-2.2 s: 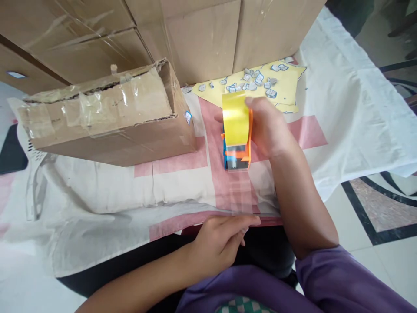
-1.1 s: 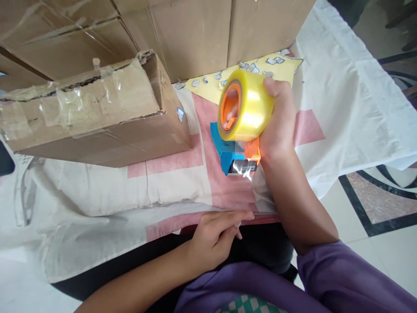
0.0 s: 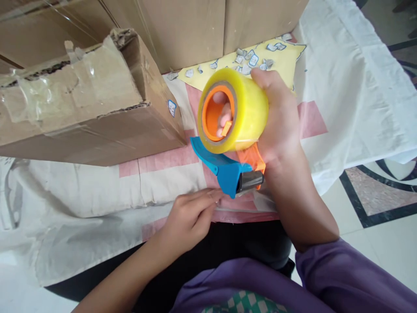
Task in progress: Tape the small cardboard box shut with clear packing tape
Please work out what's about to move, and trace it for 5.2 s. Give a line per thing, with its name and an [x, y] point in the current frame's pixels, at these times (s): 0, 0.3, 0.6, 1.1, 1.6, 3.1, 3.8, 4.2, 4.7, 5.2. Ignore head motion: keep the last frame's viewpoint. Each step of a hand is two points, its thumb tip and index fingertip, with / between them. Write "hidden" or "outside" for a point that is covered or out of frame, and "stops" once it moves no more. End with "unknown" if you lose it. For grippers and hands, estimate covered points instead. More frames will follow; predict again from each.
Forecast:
tape dispenser with yellowish tape roll: [231, 129] [204, 153] [207, 143] [205, 149] [279, 122] hidden hidden hidden hidden hidden
strip of clear packing tape: hidden hidden hidden hidden [166, 144] [155, 177] [131, 194] [146, 181] [152, 179] [153, 167]
left hand: [211, 200]/[228, 198] [196, 190]/[194, 203] [187, 188]/[198, 199] [192, 188]/[194, 200] [142, 163]/[162, 150] [148, 181]/[160, 164] [148, 226]/[160, 219] [162, 208]/[169, 203] [161, 208]/[171, 204] [153, 191]/[135, 141]
right hand: [254, 59]/[222, 87] [224, 73]/[196, 116] [239, 64]/[202, 112] [234, 54]/[215, 126] [295, 56]/[264, 102] unknown

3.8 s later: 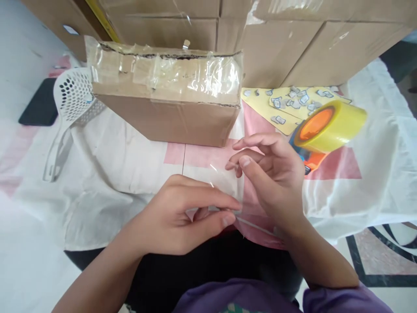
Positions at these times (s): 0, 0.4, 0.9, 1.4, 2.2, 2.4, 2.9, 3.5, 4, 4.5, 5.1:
strip of clear packing tape: [225, 181] [232, 173] [239, 173] [240, 163] [135, 174] [86, 139] outside [2, 39] [98, 59] [84, 60] outside
left hand: [234, 215]/[246, 212] [233, 202]/[242, 200] [227, 202]/[243, 201] [220, 184]/[224, 137] [97, 144]/[105, 148] [66, 141]/[86, 146] [74, 128]/[93, 130] [51, 104]/[51, 79] [116, 115]/[101, 75] [120, 111]/[124, 94] [121, 111]/[121, 93]
right hand: [241, 159]/[246, 146] [242, 164]/[265, 129] [251, 157]/[274, 127] [276, 140]/[283, 119] [166, 193]/[172, 164] unknown

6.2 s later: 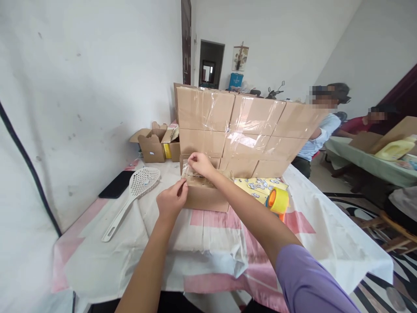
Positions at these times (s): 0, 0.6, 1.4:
right hand: [188, 162]/[188, 164] [190, 167]/[191, 168] [181, 169]/[190, 172]

